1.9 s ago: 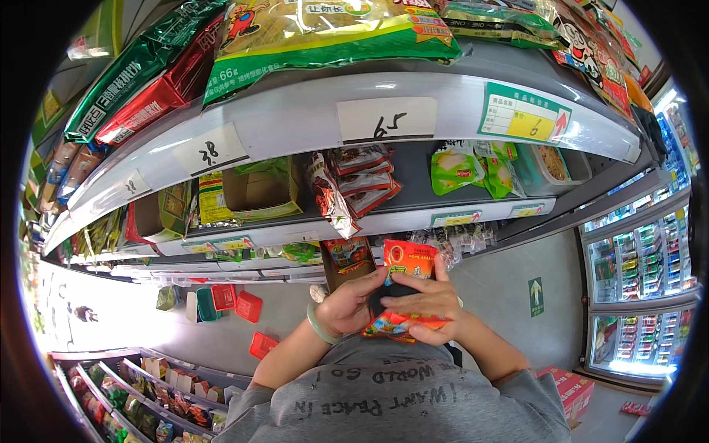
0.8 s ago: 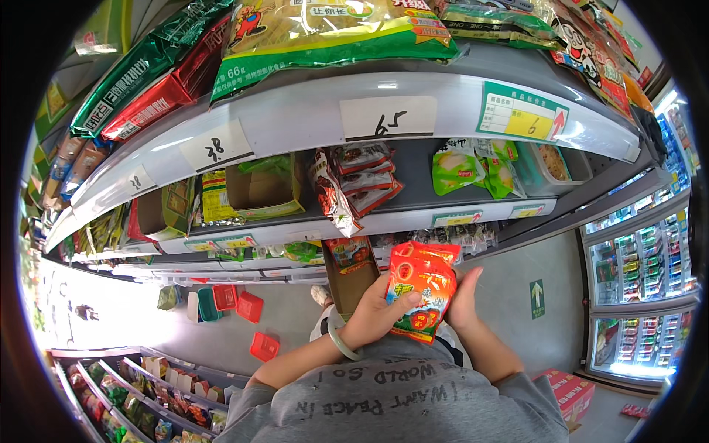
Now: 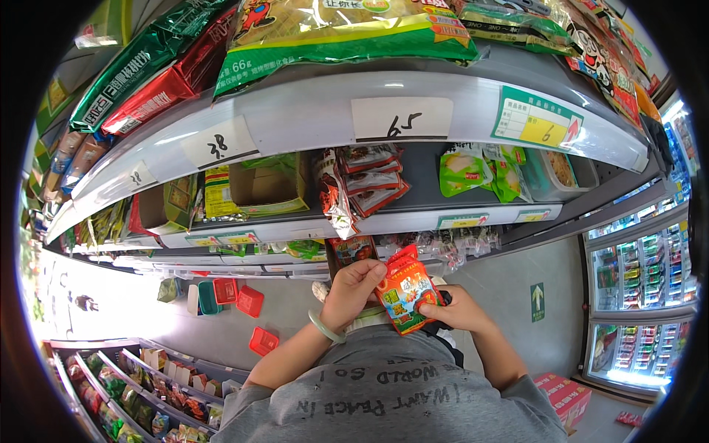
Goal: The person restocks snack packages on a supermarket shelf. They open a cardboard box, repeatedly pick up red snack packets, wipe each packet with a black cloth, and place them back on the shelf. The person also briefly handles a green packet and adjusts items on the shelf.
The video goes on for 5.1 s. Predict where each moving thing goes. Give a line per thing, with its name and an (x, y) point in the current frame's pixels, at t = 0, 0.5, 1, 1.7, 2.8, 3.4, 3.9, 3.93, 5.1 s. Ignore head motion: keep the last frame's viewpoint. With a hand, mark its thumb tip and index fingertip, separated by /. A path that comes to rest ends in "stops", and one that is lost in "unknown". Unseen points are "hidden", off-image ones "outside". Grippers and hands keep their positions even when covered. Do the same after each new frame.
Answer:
red snack packets: (407, 291) (405, 300) (404, 289) (412, 301) (395, 287) (399, 287) (402, 293) (402, 291) (386, 292)
black cloth: (443, 299) (450, 302) (441, 304) (454, 295) (433, 294) (435, 294) (443, 279) (444, 276) (428, 299)
left hand: (379, 267)/(387, 272) (377, 286)/(385, 282) (379, 276)/(385, 268) (379, 284)/(387, 285) (353, 264)/(371, 266) (375, 276)/(371, 259) (380, 278)/(383, 267) (379, 278)/(383, 267) (359, 273)/(371, 272)
right hand: (418, 309)/(415, 303) (426, 321)/(430, 307) (415, 303)/(421, 302) (434, 319)/(431, 308) (406, 297)/(408, 295) (407, 297)/(405, 293) (416, 284)/(421, 267) (416, 282)/(422, 269) (406, 297)/(413, 296)

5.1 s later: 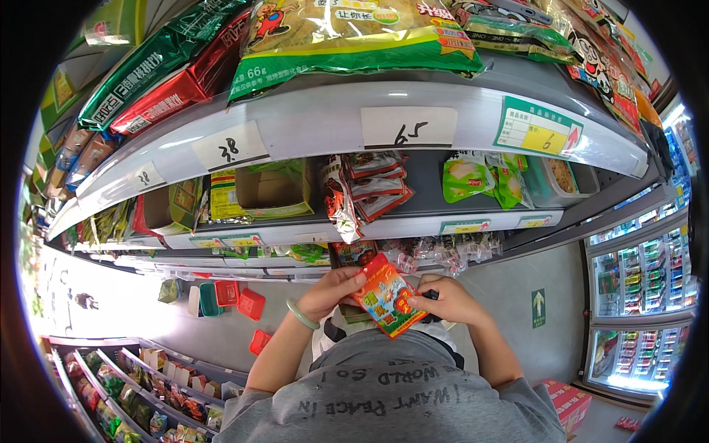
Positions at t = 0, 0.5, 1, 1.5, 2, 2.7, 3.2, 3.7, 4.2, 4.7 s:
red snack packets: (389, 296) (357, 263) (360, 257) (364, 258) (365, 258) (364, 259) (364, 261) (362, 261) (352, 266) (352, 266)
red snack packets: hidden hidden hidden hidden (410, 132) (409, 131) (414, 131) (471, 177) (394, 295) (397, 293)
black cloth: (430, 303) (435, 294) (419, 303) (433, 286) (461, 165) (457, 146) (461, 155) (452, 219) (430, 313) (457, 278)
left hand: (363, 277)/(374, 276) (343, 262)/(336, 250) (358, 258)/(351, 245) (347, 255)/(344, 236) (368, 278)/(350, 238) (365, 281)/(353, 243) (365, 282)/(353, 244) (373, 286)/(362, 250) (395, 306)/(381, 267) (381, 273)/(405, 264)
right hand: (409, 302)/(415, 300) (422, 282)/(429, 283) (405, 299)/(412, 296) (416, 282)/(430, 282) (432, 119)/(434, 100) (436, 99)/(439, 83) (443, 100)/(447, 84) (505, 165)/(510, 151) (416, 300)/(425, 271) (472, 304)/(481, 256)

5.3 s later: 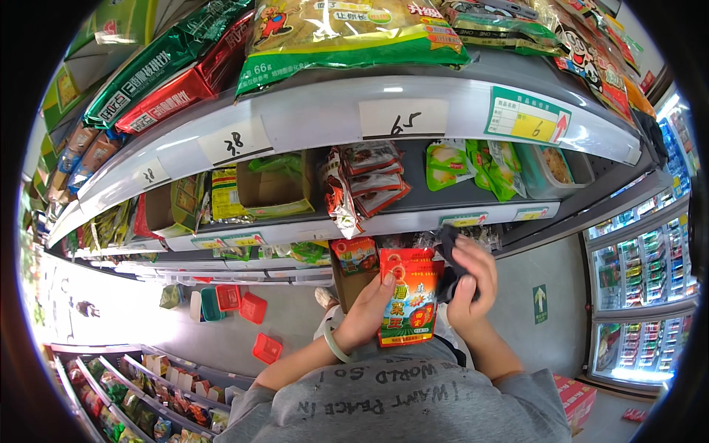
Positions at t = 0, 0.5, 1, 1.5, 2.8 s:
red snack packets: (409, 298) (407, 291) (388, 278) (397, 280) (403, 292)
black cloth: (452, 266) (443, 266) (408, 293) (414, 282) (444, 290)
left hand: (389, 275)/(409, 267) (386, 264)/(413, 260) (367, 243)/(401, 244) (376, 259)/(400, 248) (377, 261)/(408, 264)
right hand: (461, 274)/(454, 252) (445, 282)/(440, 268) (409, 340)/(411, 332) (414, 303)/(412, 271) (457, 253)/(429, 256)

